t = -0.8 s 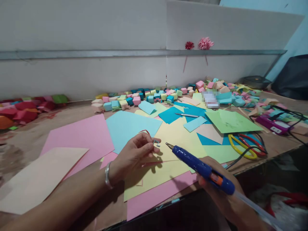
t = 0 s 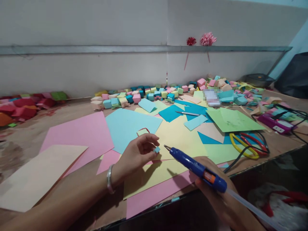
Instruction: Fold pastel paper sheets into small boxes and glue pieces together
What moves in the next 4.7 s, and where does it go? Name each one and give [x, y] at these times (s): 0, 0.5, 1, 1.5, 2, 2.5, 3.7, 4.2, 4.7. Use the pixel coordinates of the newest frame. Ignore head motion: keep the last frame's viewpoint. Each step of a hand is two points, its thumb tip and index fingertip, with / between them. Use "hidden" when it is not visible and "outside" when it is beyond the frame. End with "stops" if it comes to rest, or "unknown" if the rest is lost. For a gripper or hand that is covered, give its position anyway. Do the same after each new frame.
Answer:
blue hot glue gun: [197, 168] [191, 170] [189, 170] [189, 173] [188, 174] [188, 174] [267, 114] [244, 124] [244, 124]
small blue paper bow: [157, 150] [157, 152] [157, 154] [157, 155] [158, 155] [158, 155] hidden [156, 144] [147, 137]
left hand: [161, 153]/[158, 143] [159, 155]/[157, 153] [158, 156]/[158, 154] stops
right hand: [195, 178]/[191, 171] [191, 178]/[193, 183] [190, 178]/[194, 183] [190, 180]/[195, 185] [190, 180]/[195, 186] [190, 179]/[194, 185] [267, 124]/[261, 112] [215, 120]/[208, 117] [156, 133]/[155, 137]

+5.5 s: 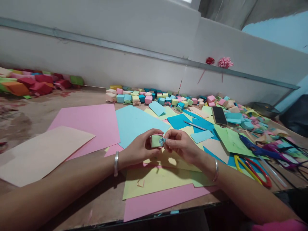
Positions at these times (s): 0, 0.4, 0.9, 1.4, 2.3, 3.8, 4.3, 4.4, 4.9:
small blue paper bow: [162, 141] [163, 140] [161, 142] [162, 142] [161, 143] [162, 146] [159, 149] [158, 149] [159, 136]
left hand: [162, 151]/[164, 135] [161, 144]/[163, 129] [158, 144]/[164, 129] [157, 146]/[163, 130] [158, 147]/[162, 134] [157, 150]/[163, 138] [160, 148]/[164, 138] [160, 148]/[164, 138] [162, 147]/[160, 130]
right hand: [166, 142]/[168, 141] [166, 140]/[168, 140] [164, 142]/[166, 142] [164, 141]/[165, 142] [166, 142]/[164, 141] [164, 142]/[167, 144] [163, 143]/[165, 145] [163, 144]/[163, 146] [168, 144]/[162, 138]

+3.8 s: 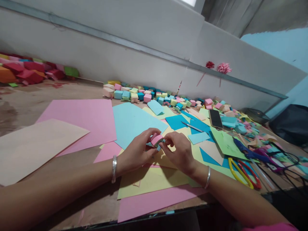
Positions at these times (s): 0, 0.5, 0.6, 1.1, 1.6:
small blue paper bow: [160, 145] [157, 148] [156, 148] [157, 135] hidden
left hand: [155, 149]/[161, 137] [158, 148]/[163, 138] [158, 147]/[162, 137] [160, 146]/[158, 129] [162, 147]/[162, 132]
right hand: [163, 142]/[165, 143] [162, 142]/[163, 145] [161, 144]/[162, 146] [167, 144]/[161, 138] [162, 143]/[159, 138]

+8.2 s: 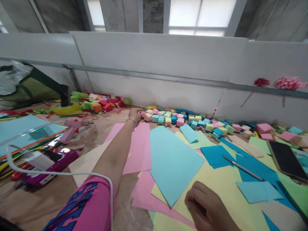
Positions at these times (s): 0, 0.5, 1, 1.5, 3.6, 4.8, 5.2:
peach paper sheet: [87, 163] [87, 163] [87, 163] [87, 163] [194, 159] [287, 167] [275, 155]
large pink paper sheet: [138, 148] [138, 148] [138, 148] [138, 148] hidden [162, 170] [159, 165]
right hand: [191, 200]/[192, 209] [191, 201]/[192, 210] [193, 201]/[193, 211] [205, 202]/[201, 211] [193, 195]/[189, 183] [281, 142]/[291, 139] [267, 139]/[272, 134]

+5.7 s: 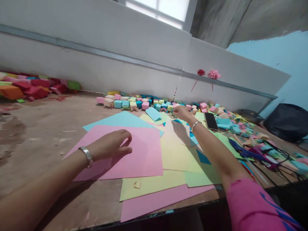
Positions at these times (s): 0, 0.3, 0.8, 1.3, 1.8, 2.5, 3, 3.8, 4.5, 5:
peach paper sheet: [178, 132] [178, 132] [178, 132] [178, 132] [178, 132] [178, 132] [196, 119] [145, 131] [147, 134] [135, 134]
large pink paper sheet: [123, 153] [123, 154] [123, 154] [123, 154] [123, 154] [114, 156] [106, 158] [108, 158] [110, 158] [110, 158]
small light green paper: [163, 117] [160, 118] [161, 102] [162, 112] [164, 120] stops
folded light blue paper: [154, 114] [154, 114] [154, 114] [154, 114] [140, 102] [155, 116] stops
right hand: [174, 113]/[175, 113] [162, 112]/[165, 111] [169, 101]/[169, 102] [167, 109]/[168, 108] [149, 107]/[148, 111] [167, 129]/[166, 124] [200, 117]/[199, 116] [141, 147]/[142, 134] [154, 144]/[153, 150] [154, 143]/[149, 139]

